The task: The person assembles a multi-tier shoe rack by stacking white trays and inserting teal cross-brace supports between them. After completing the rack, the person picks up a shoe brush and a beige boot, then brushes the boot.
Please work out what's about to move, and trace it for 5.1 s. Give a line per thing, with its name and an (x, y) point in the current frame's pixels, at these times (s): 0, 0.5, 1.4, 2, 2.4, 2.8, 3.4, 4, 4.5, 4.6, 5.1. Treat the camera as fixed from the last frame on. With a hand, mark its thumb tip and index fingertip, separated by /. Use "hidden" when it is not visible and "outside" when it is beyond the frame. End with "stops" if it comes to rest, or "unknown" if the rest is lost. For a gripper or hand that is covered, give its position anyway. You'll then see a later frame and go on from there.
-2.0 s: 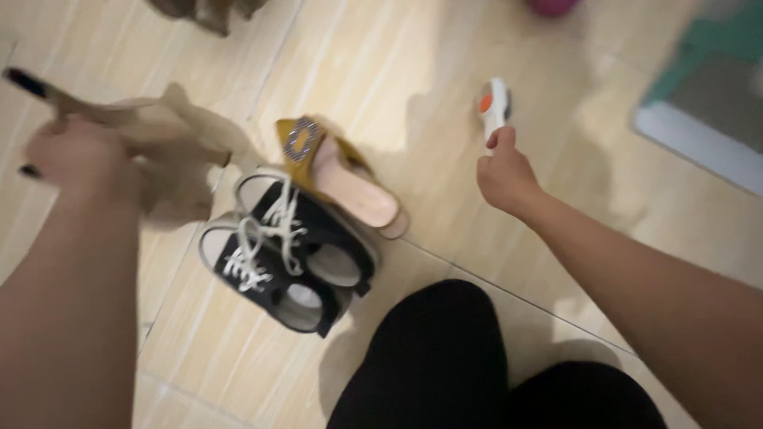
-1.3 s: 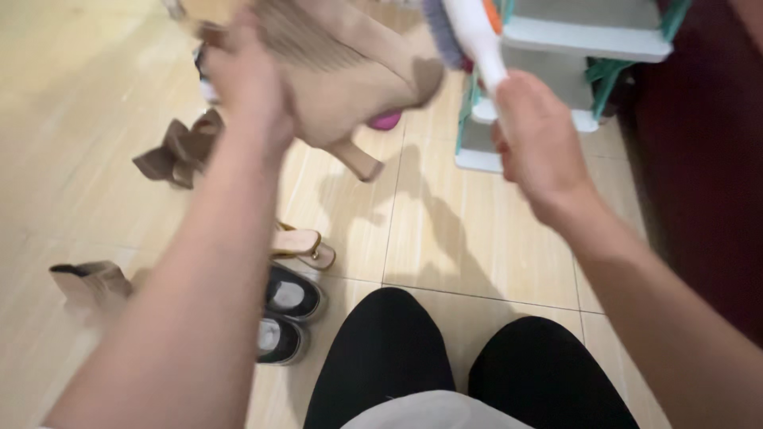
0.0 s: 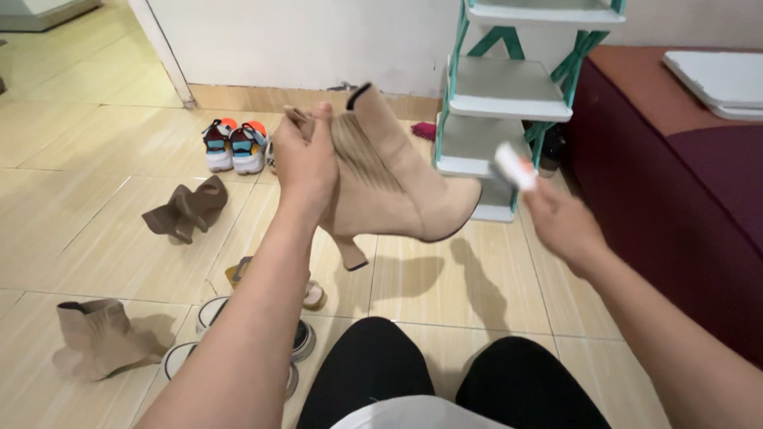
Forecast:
beige heeled ankle boot: (387, 185) (395, 211) (420, 230) (429, 233) (418, 223) (394, 199) (348, 196) (337, 170) (309, 142) (308, 129) (304, 183)
white shoe brush with orange button: (519, 169) (444, 162) (417, 132) (386, 153) (421, 103) (405, 109) (459, 133) (393, 153) (285, 182) (296, 164) (379, 146)
left hand: (327, 105)/(320, 126) (490, 243)/(491, 221) (421, 221)/(408, 210) (406, 212)/(375, 181) (395, 214)/(401, 207) (385, 204)/(406, 202) (393, 197)/(405, 186) (337, 168)/(379, 169) (335, 155)/(371, 161) (334, 154)/(370, 156) (336, 173)/(382, 179)
right hand: (524, 186)/(526, 172) (461, 196)/(451, 208) (449, 166)/(436, 125) (435, 187)/(420, 166) (478, 143)/(466, 149) (489, 144)/(480, 148) (471, 155)/(471, 132) (407, 184)/(406, 158) (391, 196)/(385, 175) (386, 198)/(369, 188) (431, 185)/(418, 167)

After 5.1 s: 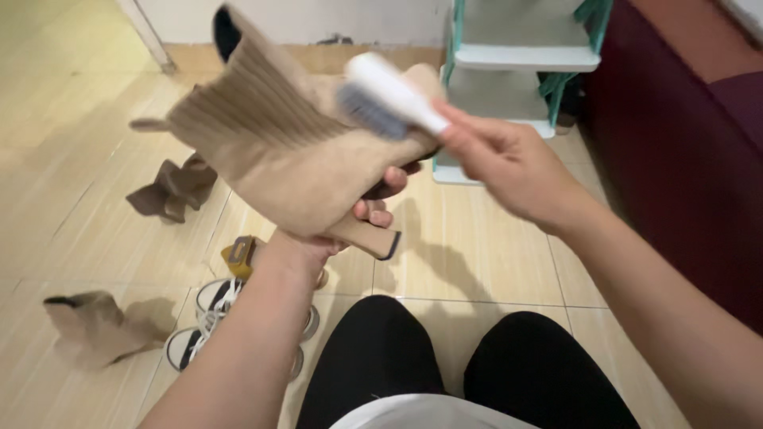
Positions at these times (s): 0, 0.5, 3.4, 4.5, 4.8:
beige heeled ankle boot: (304, 149) (378, 208) hidden (460, 116) (460, 116)
white shoe brush with orange button: (391, 98) (498, 279) (475, 289) stops
left hand: (342, 136)/(397, 140) (374, 206)/(410, 219) (455, 132)/(451, 138) (207, 316)/(191, 310) (124, 393)/(64, 389)
right hand: (455, 144)/(437, 122) (503, 299)/(508, 290) (469, 120)/(485, 109) (267, 303)/(267, 291) (208, 371)/(198, 346)

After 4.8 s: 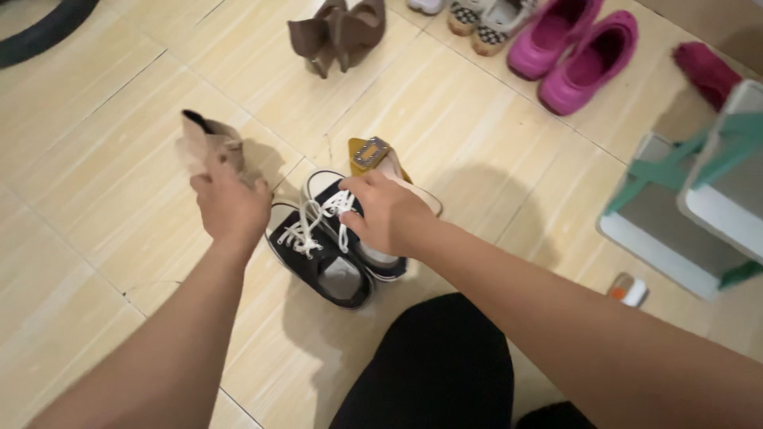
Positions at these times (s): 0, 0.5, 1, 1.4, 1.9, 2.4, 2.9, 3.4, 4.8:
beige heeled ankle boot: (215, 149) (195, 153) (357, 63) (695, 148) (645, 223) (594, 207) (610, 178) (699, 167) (666, 13)
white shoe brush with orange button: (627, 292) (627, 292) (627, 292) (627, 292) (627, 292) (673, 297) outside outside outside
left hand: (261, 181)/(216, 148) (216, 153)/(183, 146) outside outside/(729, 7) (698, 249)/(651, 253) (636, 218)/(621, 238) (659, 184)/(655, 198) (738, 203)/(744, 217) outside/(749, 23)
right hand: (345, 215)/(344, 184) (340, 215)/(341, 186) (441, 109)/(488, 15) outside outside/(730, 235) (645, 331)/(645, 316) (758, 231)/outside outside outside

